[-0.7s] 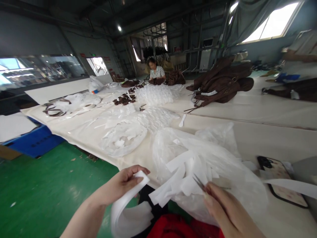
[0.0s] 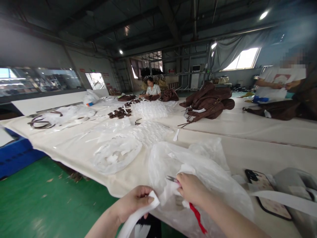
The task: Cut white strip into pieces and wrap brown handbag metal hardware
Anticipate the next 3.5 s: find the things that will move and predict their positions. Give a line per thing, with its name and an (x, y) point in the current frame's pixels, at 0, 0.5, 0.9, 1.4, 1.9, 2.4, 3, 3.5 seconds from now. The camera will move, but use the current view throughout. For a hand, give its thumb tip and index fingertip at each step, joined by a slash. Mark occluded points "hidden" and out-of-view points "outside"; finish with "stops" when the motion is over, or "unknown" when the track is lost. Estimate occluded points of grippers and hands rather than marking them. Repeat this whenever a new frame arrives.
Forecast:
pink thread snips with red ribbon: (174, 180) (184, 178) (184, 200) (213, 173) (201, 198) (178, 214) (178, 203) (166, 199)
bundle of white strips: (136, 215) (117, 219) (149, 231) (167, 204) (148, 208) (148, 204) (154, 205) (150, 214)
left hand: (154, 201)/(154, 206) (136, 187)/(140, 183) (163, 204)/(170, 195) (155, 232)/(157, 235) (158, 194)/(159, 198) (157, 187)/(160, 191) (160, 202)/(163, 206) (158, 208)/(163, 215)
right hand: (182, 186)/(179, 183) (185, 182)/(187, 186) (163, 204)/(180, 216) (191, 172)/(210, 188) (192, 202)/(194, 219) (172, 220)/(176, 235) (174, 207)/(170, 217) (161, 200)/(156, 210)

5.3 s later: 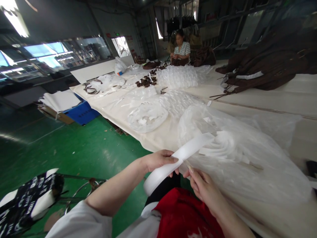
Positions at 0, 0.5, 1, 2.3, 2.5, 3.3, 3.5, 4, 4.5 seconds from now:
pink thread snips with red ribbon: hidden hidden hidden (192, 164) (187, 161) (184, 162) (183, 163) (185, 161) (186, 161)
bundle of white strips: (174, 162) (176, 159) (173, 161) (167, 158) (170, 157) (170, 163) (167, 165) (167, 162) (170, 163)
left hand: (180, 160)/(181, 164) (180, 160)/(181, 164) (179, 161)/(180, 151) (173, 156)/(176, 155) (174, 157)/(177, 155) (178, 159)/(180, 163) (179, 160)/(181, 164) (180, 157)/(182, 163) (184, 160)/(184, 166)

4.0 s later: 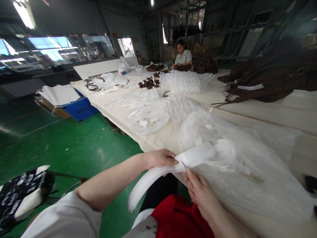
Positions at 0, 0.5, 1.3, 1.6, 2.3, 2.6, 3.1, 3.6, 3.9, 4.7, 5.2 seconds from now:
pink thread snips with red ribbon: (186, 168) (187, 168) (191, 166) (191, 161) (206, 163) (193, 174) (191, 170) (191, 170) (192, 169) (191, 168) (190, 167)
bundle of white strips: (168, 169) (171, 170) (172, 165) (172, 165) (164, 167) (163, 167) (163, 169) (161, 168) (161, 169) (161, 172) (161, 174)
left hand: (182, 164)/(182, 170) (186, 168)/(185, 174) (190, 166)/(189, 170) (193, 167)/(189, 170) (187, 158)/(188, 158) (183, 158)/(182, 154) (183, 161)/(183, 160) (183, 160)/(184, 159) (183, 159)/(185, 160) (185, 164)/(187, 162) (188, 166)/(188, 167)
right hand: (188, 168)/(188, 181) (191, 169)/(186, 181) (194, 167)/(191, 179) (193, 161)/(192, 177) (209, 159)/(204, 174) (196, 173)/(192, 189) (195, 170)/(190, 187) (195, 170)/(191, 186) stops

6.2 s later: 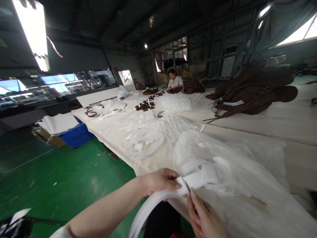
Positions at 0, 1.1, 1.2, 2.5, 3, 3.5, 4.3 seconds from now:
pink thread snips with red ribbon: (188, 187) (187, 181) (188, 179) (189, 198) outside outside outside
bundle of white strips: (156, 198) (156, 192) (156, 191) (156, 190) (147, 195) (169, 222) (180, 235)
left hand: (184, 188)/(186, 191) (186, 183)/(186, 183) (187, 182)/(186, 182) (170, 164)/(173, 169) (162, 170)/(164, 172) (195, 206)/(199, 201) outside
right hand: (191, 192)/(188, 208) (191, 181)/(188, 197) (192, 181)/(189, 197) (182, 207)/(191, 224) outside outside/(238, 232) outside

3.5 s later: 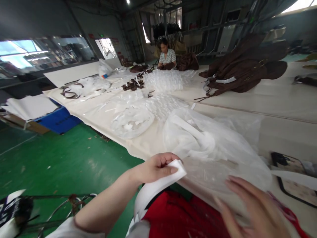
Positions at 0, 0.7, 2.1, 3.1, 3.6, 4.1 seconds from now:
bundle of white strips: (156, 185) (166, 193) (173, 188) (233, 180) (198, 155) (176, 140)
left hand: (179, 171)/(183, 167) (178, 204)/(184, 212) (166, 180)/(173, 183) (193, 154)/(194, 156) (184, 129)/(183, 128) (173, 135)/(171, 136)
right hand: (213, 206)/(213, 186) (187, 199)/(185, 195) (172, 209)/(172, 198) (221, 194)/(209, 188) unknown

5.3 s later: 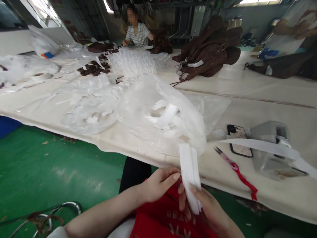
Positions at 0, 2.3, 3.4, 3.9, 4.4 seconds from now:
bundle of white strips: (190, 177) (188, 166) (154, 187) (116, 133) (140, 93)
large clear plastic bag of white pieces: (163, 116) (163, 116) (163, 116) (163, 116) (165, 78)
left hand: (181, 175)/(184, 184) (161, 141)/(166, 131) (167, 194)/(166, 197) (120, 129)/(127, 132) (142, 85)/(147, 91)
right hand: (189, 185)/(179, 194) (182, 177)/(173, 182) (168, 174)/(169, 159) (190, 150)/(190, 132) (205, 81)/(196, 75)

